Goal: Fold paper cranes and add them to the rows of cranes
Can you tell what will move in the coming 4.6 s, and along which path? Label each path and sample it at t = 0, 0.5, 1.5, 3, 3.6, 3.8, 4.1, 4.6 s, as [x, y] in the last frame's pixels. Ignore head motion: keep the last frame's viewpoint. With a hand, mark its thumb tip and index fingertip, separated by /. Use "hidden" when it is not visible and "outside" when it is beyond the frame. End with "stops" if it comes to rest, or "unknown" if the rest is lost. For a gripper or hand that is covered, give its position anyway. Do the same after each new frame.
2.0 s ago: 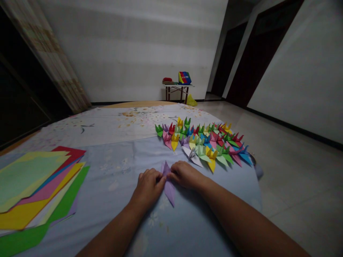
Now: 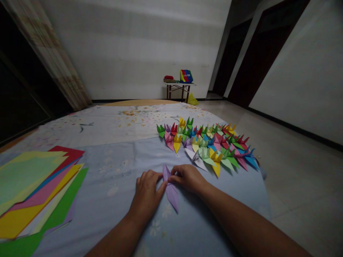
purple folded paper crane: [169, 186] [170, 186] [170, 186] [171, 186] [170, 186] [170, 187] [167, 181] [163, 180]
left hand: [166, 182]/[165, 179] [166, 185]/[169, 179] [163, 182]/[165, 177] [168, 196]/[173, 185] [166, 187]/[168, 186] [167, 186]/[169, 186] [164, 174]/[166, 181] [163, 172]/[161, 179]
right hand: [168, 178]/[171, 177] [168, 179]/[172, 177] [169, 179]/[173, 177] [167, 169]/[172, 168] [170, 173]/[174, 175] [170, 177]/[172, 176] [169, 176]/[163, 175] [179, 183]/[161, 182]

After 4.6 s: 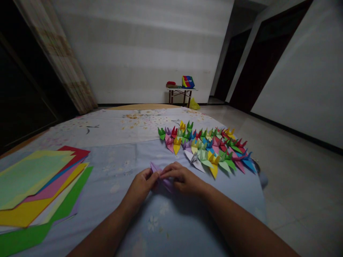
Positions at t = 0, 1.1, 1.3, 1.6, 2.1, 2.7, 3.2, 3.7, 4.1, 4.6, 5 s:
purple folded paper crane: [162, 178] [166, 186] [166, 186] [166, 184] [165, 176] stops
left hand: [162, 171]/[160, 178] [160, 187]/[166, 186] [161, 190]/[166, 187] [162, 192]/[167, 186] [164, 182]/[165, 186] [162, 180]/[162, 185] [162, 181]/[161, 184] [163, 180]/[161, 184] [164, 181]/[166, 174] stops
right hand: [177, 182]/[160, 180] [170, 188]/[164, 187] [170, 188]/[165, 186] [170, 186]/[166, 185] [170, 179]/[171, 181] [167, 179]/[172, 180] [167, 180]/[171, 179] [167, 179]/[171, 179] [167, 180]/[166, 174] [166, 173]/[167, 171] [168, 168]/[171, 169]

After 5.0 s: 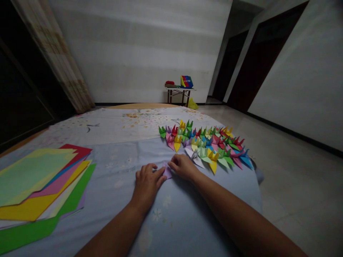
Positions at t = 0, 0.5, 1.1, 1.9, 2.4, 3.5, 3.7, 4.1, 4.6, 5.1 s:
purple folded paper crane: [167, 172] [167, 172] [167, 172] [165, 172] [164, 163] stops
left hand: [164, 177]/[166, 169] [164, 177]/[165, 170] [163, 177]/[164, 167] [162, 175]/[162, 167] [162, 169]/[160, 159] [165, 168]/[166, 167] [165, 168]/[166, 167] [164, 168]/[164, 172] stops
right hand: [170, 164]/[172, 166] [168, 172]/[172, 170] [165, 157]/[169, 159] [168, 170]/[171, 171] [168, 164]/[171, 166] [169, 163]/[170, 164] [169, 166]/[169, 166] [165, 171]/[168, 167] [166, 172]/[170, 165] [170, 166]/[169, 161]

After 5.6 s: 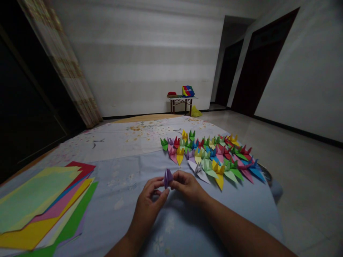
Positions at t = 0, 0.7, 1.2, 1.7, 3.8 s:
purple folded paper crane: [168, 178] [166, 179] [168, 188] stops
left hand: [167, 190]/[168, 185] [165, 187]/[160, 179] [168, 189]/[165, 190] [168, 196]/[171, 195] unknown
right hand: [169, 184]/[170, 183] [168, 187]/[171, 186] [168, 184]/[172, 187] [171, 191]/[173, 186] [169, 175]/[174, 177]

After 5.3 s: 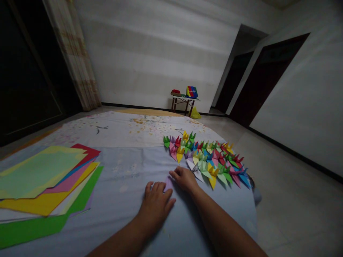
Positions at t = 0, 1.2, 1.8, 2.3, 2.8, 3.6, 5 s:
purple folded paper crane: [169, 185] [165, 182] [164, 175] [164, 173] [163, 174] [166, 176] [166, 181]
left hand: [173, 199]/[173, 193] [164, 188]/[165, 182] [163, 182]/[160, 172] [163, 179]/[157, 170] [164, 179]/[159, 171] [168, 181]/[167, 175] [167, 183]/[166, 179]
right hand: [171, 172]/[174, 177] [169, 183]/[172, 185] [168, 180]/[168, 177] [168, 179]/[168, 174] [169, 180]/[167, 172] [170, 179]/[170, 179] [171, 180]/[171, 175]

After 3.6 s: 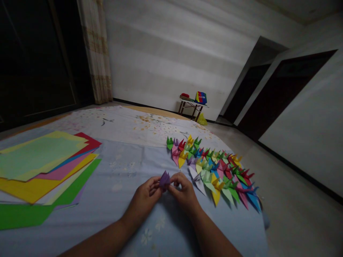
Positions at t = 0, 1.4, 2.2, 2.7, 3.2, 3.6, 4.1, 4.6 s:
purple folded paper crane: [165, 181] [164, 186] [165, 190] stops
left hand: [166, 188]/[166, 180] [165, 189]/[164, 184] [162, 201]/[167, 192] [163, 204]/[166, 192] [164, 201]/[166, 194] [164, 206]/[166, 193] [164, 202]/[165, 196] [165, 196]/[165, 194]
right hand: [169, 186]/[169, 185] [170, 187]/[170, 180] [170, 190]/[171, 186] [168, 194]/[165, 193] [168, 194]/[166, 196] [169, 193]/[168, 196] [170, 192]/[169, 194] [172, 189]/[169, 190]

